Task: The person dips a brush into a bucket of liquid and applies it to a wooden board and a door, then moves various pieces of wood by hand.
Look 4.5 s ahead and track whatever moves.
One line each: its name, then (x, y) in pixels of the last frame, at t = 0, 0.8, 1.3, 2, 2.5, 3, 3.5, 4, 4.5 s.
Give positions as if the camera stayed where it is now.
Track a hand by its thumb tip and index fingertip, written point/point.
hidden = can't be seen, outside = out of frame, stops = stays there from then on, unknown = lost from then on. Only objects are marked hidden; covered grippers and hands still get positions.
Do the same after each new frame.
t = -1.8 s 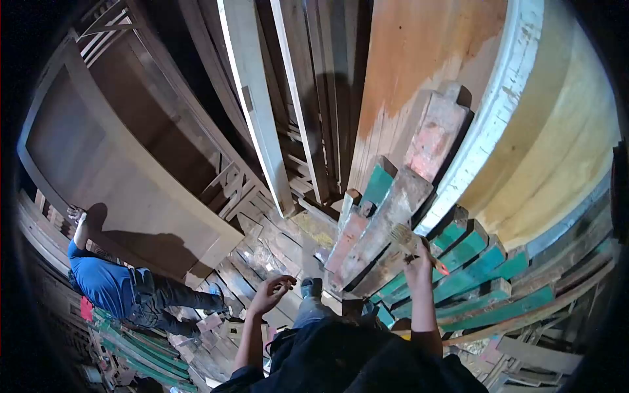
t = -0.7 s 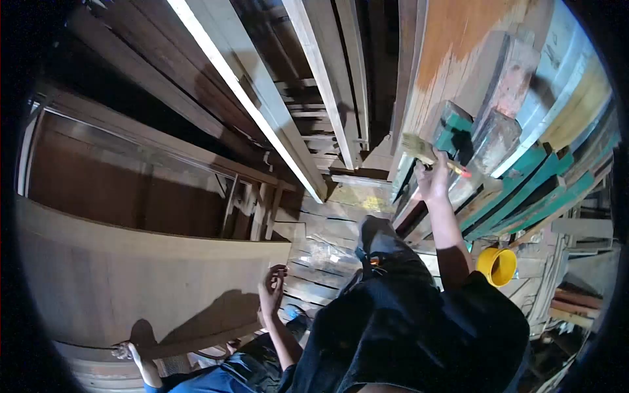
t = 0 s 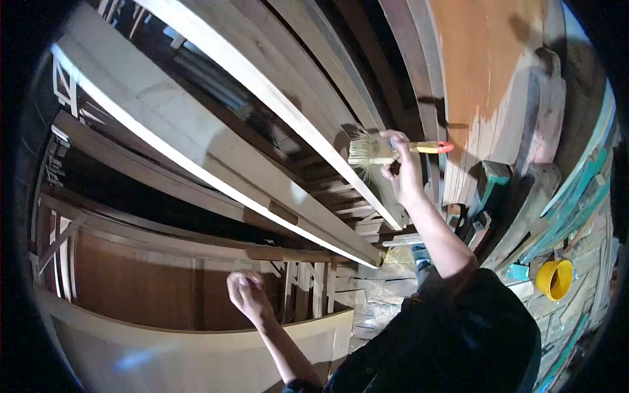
paintbrush with red-tipped handle: (393, 149) (314, 74) (389, 144) (300, 215) (190, 337) (127, 351) (121, 363) (130, 378) (126, 377)
left hand: (245, 279)/(245, 275) (215, 162)/(193, 170) (224, 167)/(198, 169) (231, 338)/(217, 337) (184, 382)/(173, 384) (171, 376)/(161, 377) stops
right hand: (395, 139)/(384, 136) (309, 62)/(299, 60) (385, 139)/(383, 138) (293, 213)/(294, 203) (185, 341)/(183, 326) (128, 356)/(118, 346) (122, 367)/(114, 363) (134, 381)/(126, 381) (130, 379)/(123, 380)

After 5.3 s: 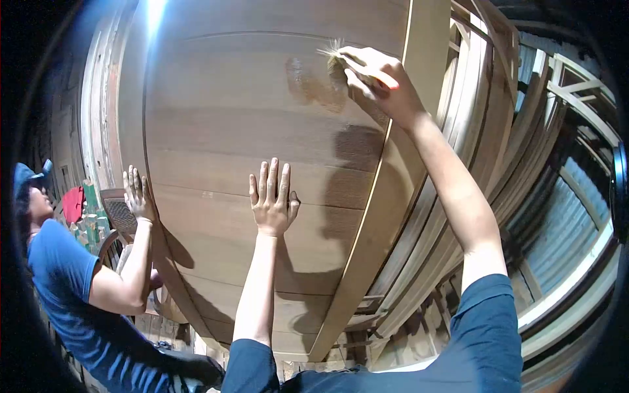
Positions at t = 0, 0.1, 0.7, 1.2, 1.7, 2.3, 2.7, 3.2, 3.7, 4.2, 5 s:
paintbrush with red-tipped handle: (359, 69) (356, 64) (393, 42) (270, 79) (393, 237) (478, 388) outside outside outside hidden hidden
left hand: (289, 193)/(286, 165) (289, 192)/(286, 165) (291, 192)/(287, 165) (290, 194)/(286, 165) (296, 194)/(291, 167) (349, 352)/(357, 348) (448, 377)/(455, 375) outside outside outside unknown
right hand: (349, 78)/(346, 55) (350, 71)/(346, 48) (386, 44)/(385, 27) (280, 92)/(273, 71) (386, 238)/(388, 219) (485, 382)/(481, 376) outside/(524, 388) unknown

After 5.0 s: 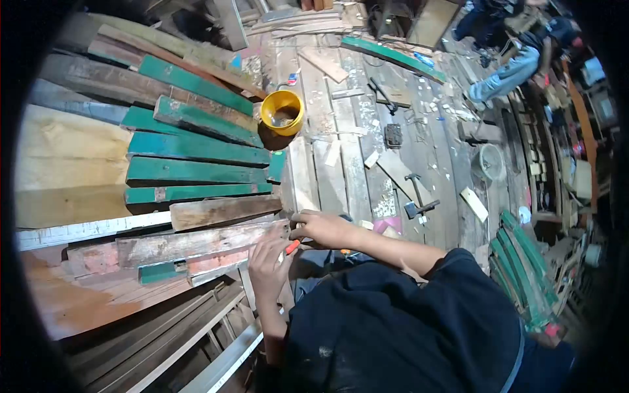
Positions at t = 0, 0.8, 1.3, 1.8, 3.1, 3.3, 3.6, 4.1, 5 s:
paintbrush with red-tipped handle: (285, 248) (273, 98) (281, 110) (278, 101) (123, 217) (108, 198) (51, 181) (58, 163) (95, 172)
left hand: (291, 254)/(286, 240) (263, 148)/(261, 145) (277, 156)/(273, 155) (248, 148)/(247, 149) (254, 309)/(248, 309) (230, 305)/(224, 306) (201, 301)/(196, 301) (193, 309)/(185, 305) outside
right hand: (302, 243)/(292, 233) (284, 99)/(285, 98) (287, 105)/(288, 106) (291, 95)/(290, 102) (133, 210)/(131, 210) (113, 198)/(114, 192) (55, 176)/(55, 173) (58, 160)/(57, 159) (90, 169)/(96, 162)

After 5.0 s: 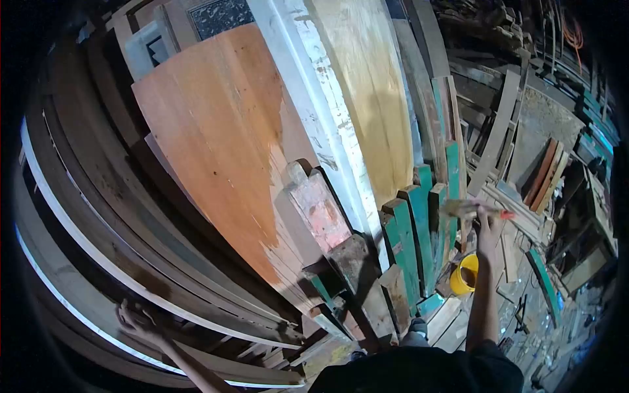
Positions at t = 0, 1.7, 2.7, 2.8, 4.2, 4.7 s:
paintbrush with red-tipped handle: (474, 210) (352, 20) (481, 294) (474, 272) (555, 338) (567, 240)
left hand: (137, 308)/(123, 301) (125, 269)/(107, 269) (331, 282)/(308, 270) (351, 266)/(330, 250) (548, 258)/(549, 252) (566, 225)/(563, 222)
right hand: (482, 207)/(478, 205) (343, 12)/(344, 9) (501, 272)/(498, 273) (498, 259)/(495, 259) (582, 311)/(580, 311) (588, 214)/(587, 213)

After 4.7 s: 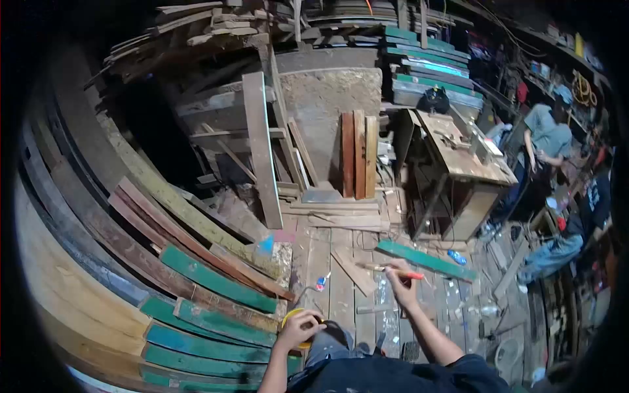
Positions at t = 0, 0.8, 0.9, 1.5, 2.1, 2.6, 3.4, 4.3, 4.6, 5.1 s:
paintbrush with red-tipped handle: (390, 270) (350, 235) (347, 230) (278, 300) (302, 317) (302, 317) hidden hidden hidden hidden
left hand: (323, 328)/(316, 325) (351, 190)/(350, 183) (347, 183)/(346, 177) (275, 282)/(274, 285) (287, 330)/(285, 339) (269, 304)/(263, 308) (316, 168)/(316, 168) (376, 122)/(376, 123) (372, 104)/(372, 106) (376, 79)/(378, 79)
right hand: (388, 272)/(386, 269) (350, 205)/(345, 191) (349, 198)/(346, 184) (350, 200)/(345, 197) (428, 227)/(427, 229) (391, 214)/(388, 214) (412, 210)/(409, 206) (450, 139)/(454, 134) stops

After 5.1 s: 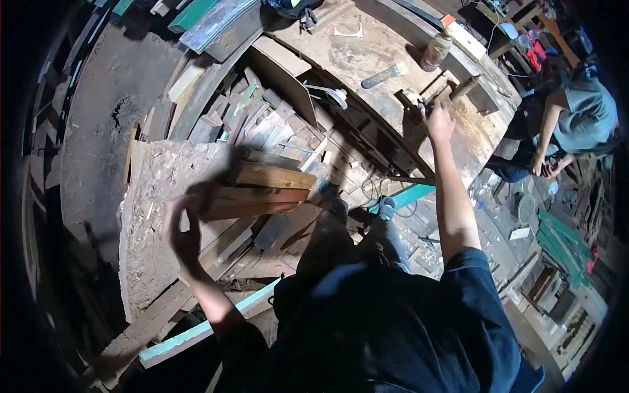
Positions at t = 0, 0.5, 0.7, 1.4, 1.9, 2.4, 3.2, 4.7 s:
left hand: (187, 206)/(189, 199) (124, 158)/(116, 153) (129, 154)/(123, 147) (131, 156)/(128, 149) (132, 156)/(130, 151) (130, 154)/(131, 150) (129, 147)/(130, 152) (130, 148)/(131, 151)
right hand: (425, 109)/(435, 103) (420, 114)/(433, 109) (421, 113)/(433, 110) (430, 119)/(432, 109) (426, 120)/(434, 107) (332, 102)/(329, 83) (310, 99)/(307, 82) (300, 95)/(321, 99)

